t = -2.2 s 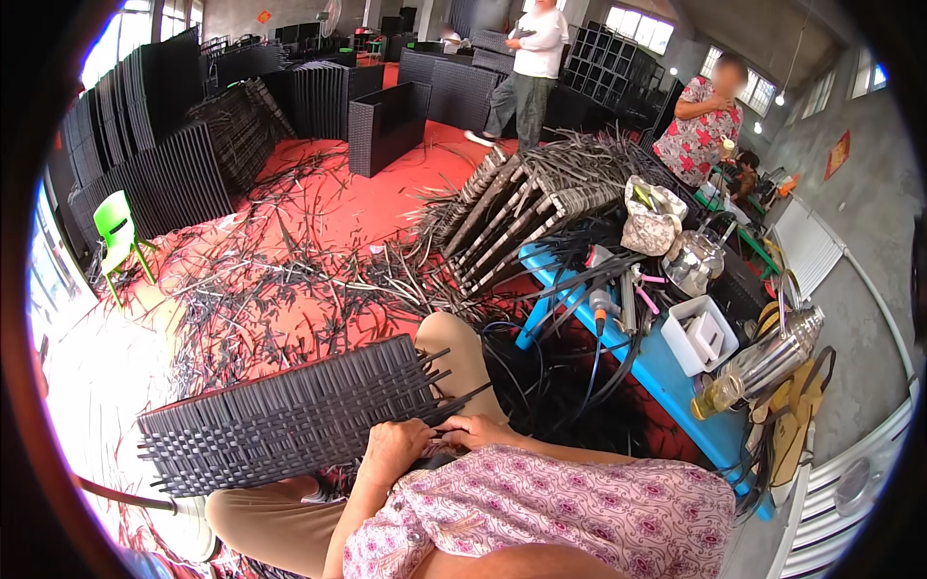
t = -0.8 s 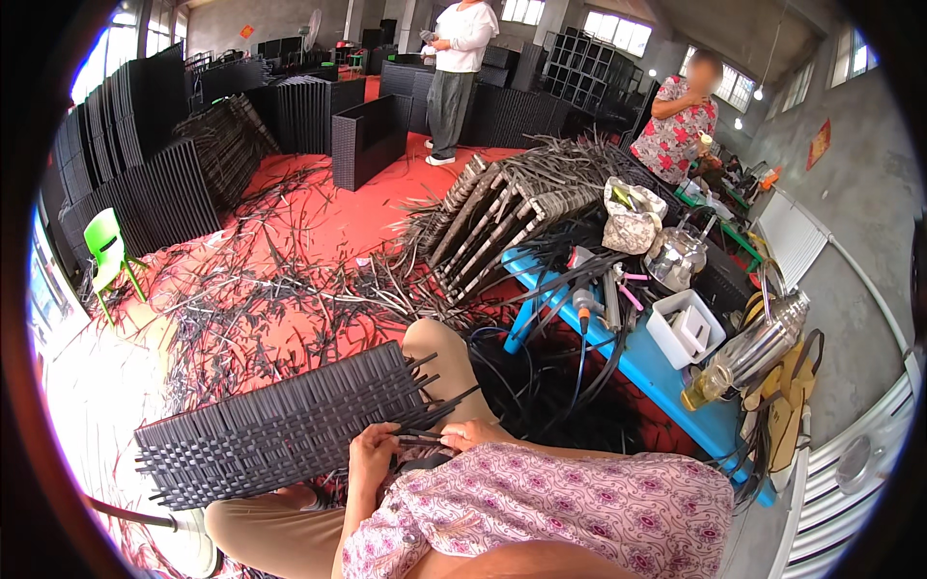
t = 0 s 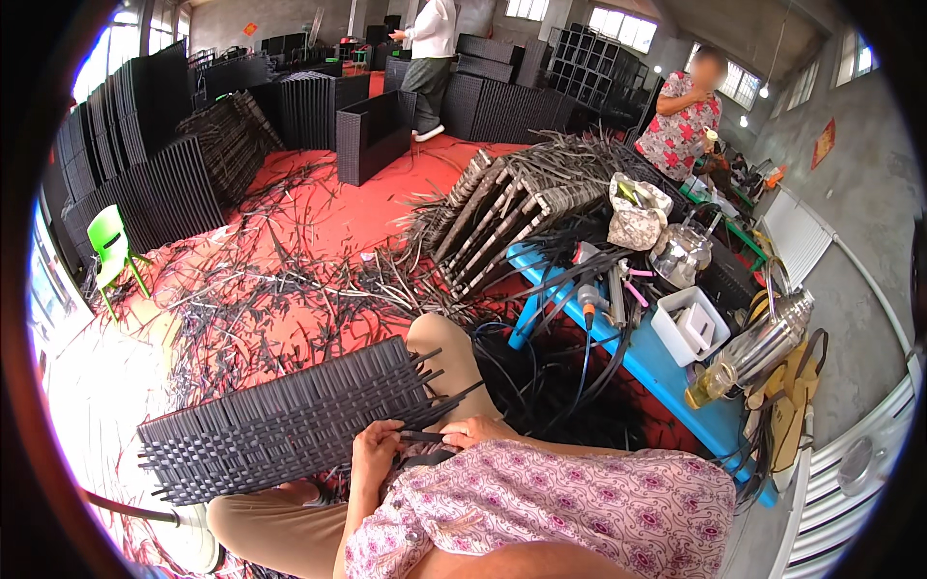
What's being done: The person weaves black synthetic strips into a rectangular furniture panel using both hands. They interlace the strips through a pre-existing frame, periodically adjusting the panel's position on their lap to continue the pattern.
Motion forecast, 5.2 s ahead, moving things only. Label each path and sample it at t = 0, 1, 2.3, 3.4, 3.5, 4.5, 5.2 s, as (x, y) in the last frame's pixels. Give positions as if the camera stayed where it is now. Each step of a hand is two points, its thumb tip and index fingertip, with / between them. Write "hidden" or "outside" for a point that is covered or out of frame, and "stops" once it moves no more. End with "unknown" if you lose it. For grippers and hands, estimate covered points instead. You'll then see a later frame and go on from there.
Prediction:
black synthetic weaving strip: (422, 436) (418, 431) (451, 404) (415, 434) (415, 435) (410, 426) (409, 415)
left hand: (395, 438)/(399, 427) (392, 436)/(397, 428) (432, 413)/(442, 407) (396, 438)/(409, 430) (398, 438)/(409, 431) (405, 438)/(409, 428) (402, 430)/(407, 420)
right hand: (445, 440)/(441, 436) (439, 434)/(434, 428) (462, 421)/(457, 410) (423, 438)/(423, 435) (422, 438)/(422, 435) (421, 439)/(416, 436) (414, 435)/(410, 434)

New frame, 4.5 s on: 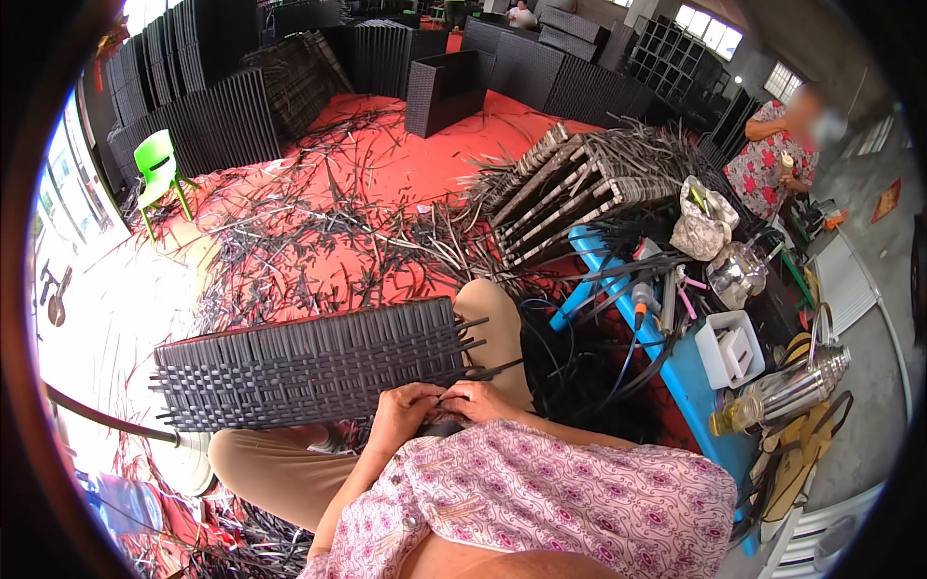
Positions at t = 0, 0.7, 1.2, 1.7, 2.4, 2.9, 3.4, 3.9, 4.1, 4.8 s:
black woven rectangular panel: (310, 368) (313, 364) (314, 364) (309, 366) (320, 364) (318, 365) (314, 366) (310, 357) (325, 349) (319, 344)
black synthetic weaving strip: (442, 395) (445, 383) (448, 386) (524, 353) stops
left hand: (431, 403)/(438, 393) (430, 394)/(437, 385) (431, 394)/(436, 384) (261, 360)/(262, 354) (175, 375)/(162, 380) (155, 386)/(145, 378) (162, 380)/(156, 366) (162, 376)/(157, 360) (167, 374)/(165, 359) (243, 277)/(226, 261)
right hand: (446, 406)/(442, 402) (439, 401)/(435, 398) (445, 401)/(442, 401) (475, 336)/(473, 341) (468, 329)/(463, 336) (466, 332)/(462, 334) (460, 326)/(457, 330) (464, 315)/(459, 316) (480, 306)/(474, 307) (465, 306)/(461, 311)

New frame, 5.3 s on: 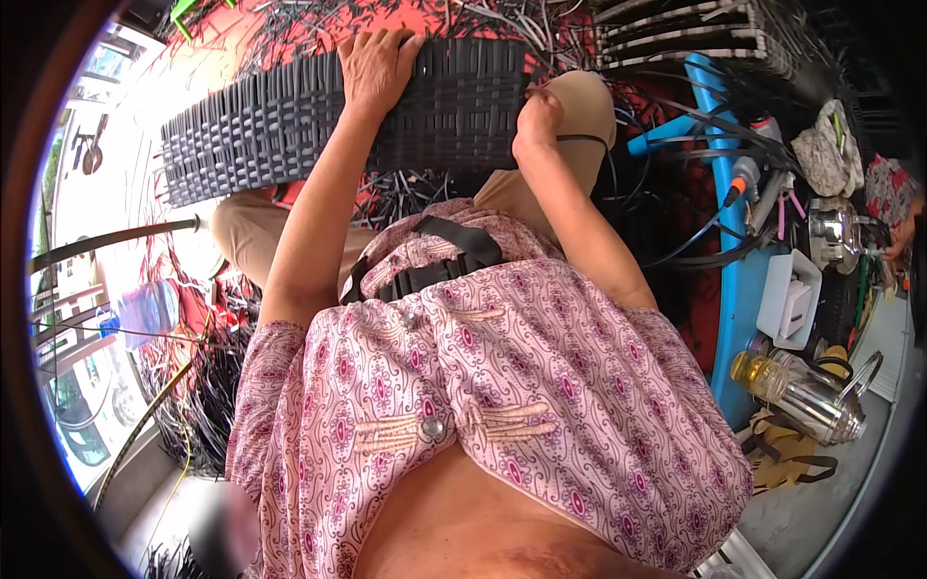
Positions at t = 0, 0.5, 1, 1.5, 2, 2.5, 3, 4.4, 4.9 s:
black woven rectangular panel: (340, 116) (345, 117) (349, 101) (356, 96) (345, 98) (353, 98) (340, 112) (326, 108) (325, 104)
black synthetic weaving strip: (582, 138) (551, 142) (528, 147) (539, 167) (528, 167) (528, 167) (548, 159) (538, 179) (531, 176)
left hand: (419, 43)/(411, 36) (414, 40)/(407, 31) (501, 135)/(507, 133) (491, 124)/(497, 114) (472, 126)/(475, 110) (478, 131)/(473, 107) (475, 130)/(466, 105) (479, 145)/(465, 121) (482, 142)/(466, 118)
right hand: (532, 90)/(521, 90) (573, 95)/(563, 94) (533, 167)/(527, 175) (533, 182)/(522, 190) (531, 180)/(520, 187) (531, 179)/(520, 187) (744, 246)/(734, 241) (546, 191)/(534, 199) (545, 183)/(535, 191)

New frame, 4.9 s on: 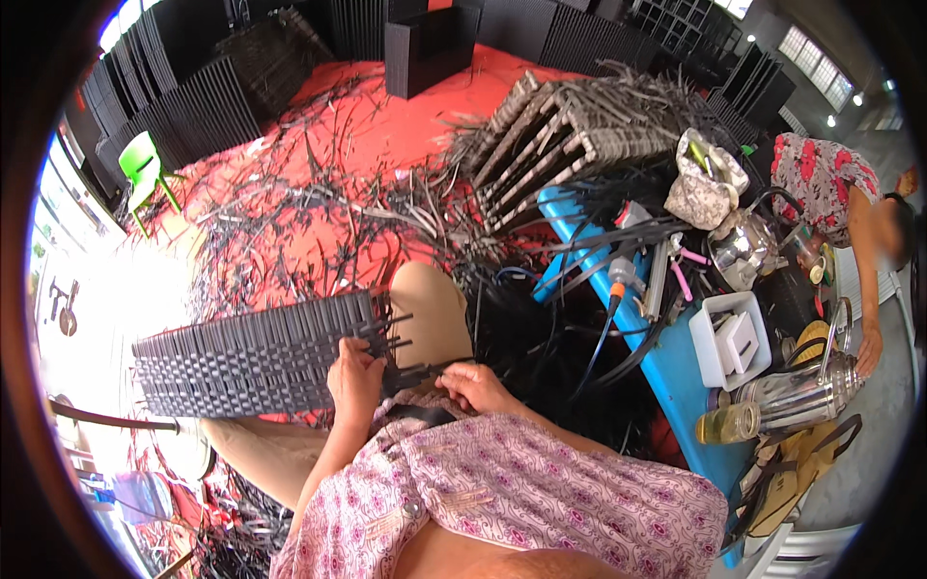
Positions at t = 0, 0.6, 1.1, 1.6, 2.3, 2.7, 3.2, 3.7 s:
black woven rectangular panel: (255, 359) (273, 374) (270, 375) (272, 377) (272, 378) (264, 392) (264, 392) (260, 366)
black synthetic weaving strip: (432, 375) (408, 357) (396, 362) (391, 364) (388, 364) (343, 373) (377, 368) (372, 359)
left hand: (382, 361)/(363, 346) (375, 365)/(361, 351) (375, 365)/(361, 351) (379, 367)/(363, 353) (370, 367)/(355, 354) (308, 384)/(289, 361) (343, 373)/(329, 361) (352, 372)/(341, 357)
right hand: (443, 378)/(439, 386) (416, 366)/(417, 371) (402, 366)/(401, 363) (396, 365)/(399, 362) (399, 366)/(398, 360) (418, 339)/(416, 325) (374, 364)/(372, 361) (373, 369)/(375, 372)

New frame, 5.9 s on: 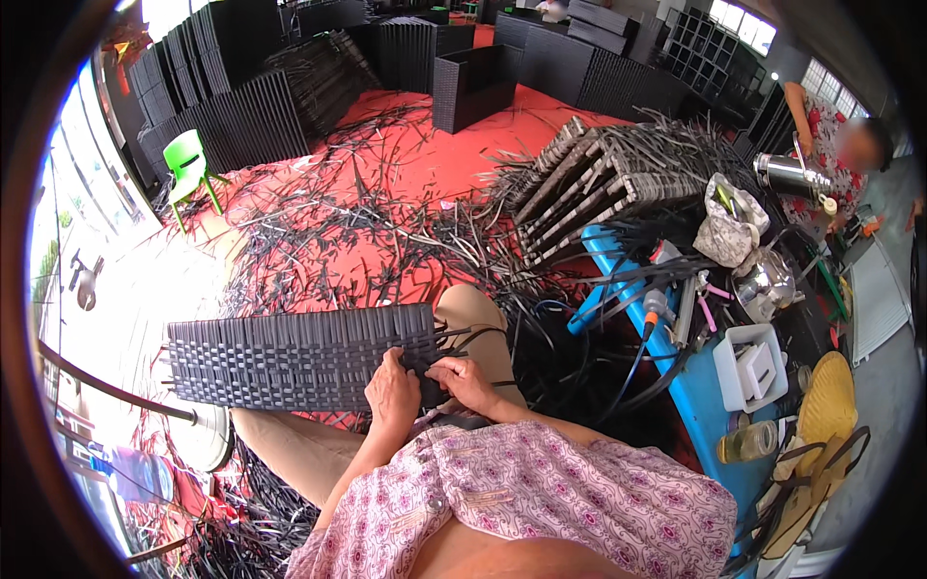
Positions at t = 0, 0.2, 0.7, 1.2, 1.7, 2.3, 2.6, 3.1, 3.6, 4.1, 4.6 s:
black woven rectangular panel: (301, 359) (303, 359) (300, 357) (301, 360) (303, 360) (307, 359) (316, 362) stops
black synthetic weaving strip: (426, 372) (426, 372) (425, 369) (426, 370) (427, 373) (427, 370) (431, 373) (426, 371) (423, 371) (416, 371) (374, 367)
left hand: (411, 371)/(399, 350) (412, 374)/(400, 351) (409, 373)/(397, 351) (408, 373)/(397, 351) (408, 372)/(395, 352) (407, 370)/(398, 350) (406, 369)/(397, 349) (406, 368)/(396, 349) (410, 374)/(395, 353) (409, 372)/(390, 354) (350, 370)/(337, 353)
right hand: (433, 367)/(431, 371) (436, 370)/(431, 374) (432, 371)/(428, 373) (434, 370)/(430, 372) (434, 371)/(432, 374) (434, 367)/(434, 372) (436, 370)/(434, 375) (430, 368)/(434, 370) (424, 369)/(433, 368) (423, 373)/(433, 370) (399, 369)/(394, 356)

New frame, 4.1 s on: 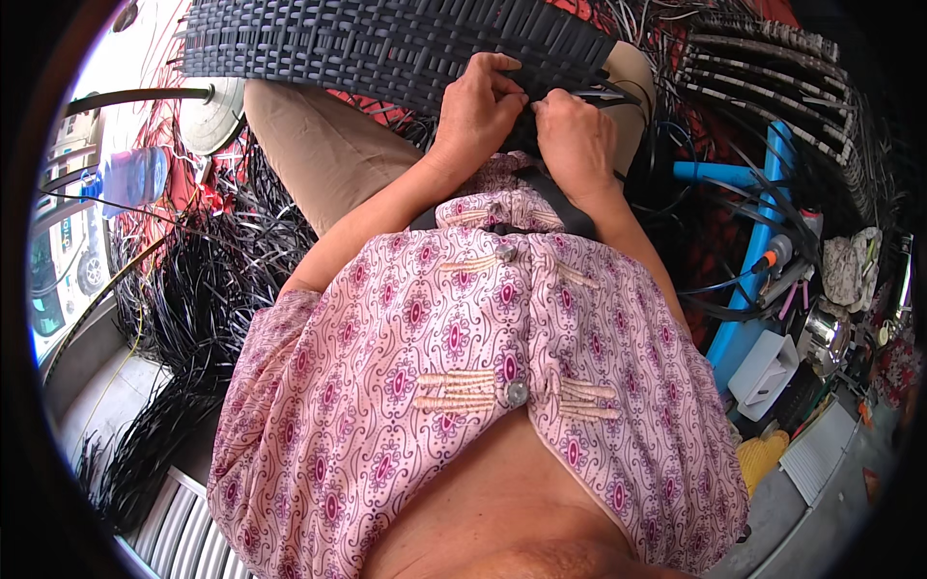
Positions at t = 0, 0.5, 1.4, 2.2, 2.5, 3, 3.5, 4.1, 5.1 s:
black woven rectangular panel: (397, 43) (392, 40) (371, 18) (390, 50) (390, 54) (392, 58) (391, 61) (420, 102) (379, 53)
black synthetic weaving strip: (530, 103) (485, 69) (523, 79) (524, 94) (506, 92) (499, 88) (493, 84) (417, 56) (471, 71)
left hand: (520, 98)/(509, 64) (446, 58)/(437, 28) (487, 87)/(474, 59) (485, 77)/(474, 50) (483, 75)/(476, 46) (487, 88)/(468, 46) (480, 81)/(461, 51) (405, 41)/(394, 12) (450, 61)/(438, 39)
right hand: (537, 110)/(552, 114) (519, 90)/(525, 70) (533, 81)/(521, 81) (527, 80)/(527, 82) (514, 83)/(518, 85) (504, 81)/(514, 82) (496, 80)/(507, 84) (432, 56)/(429, 36) (474, 65)/(479, 66)

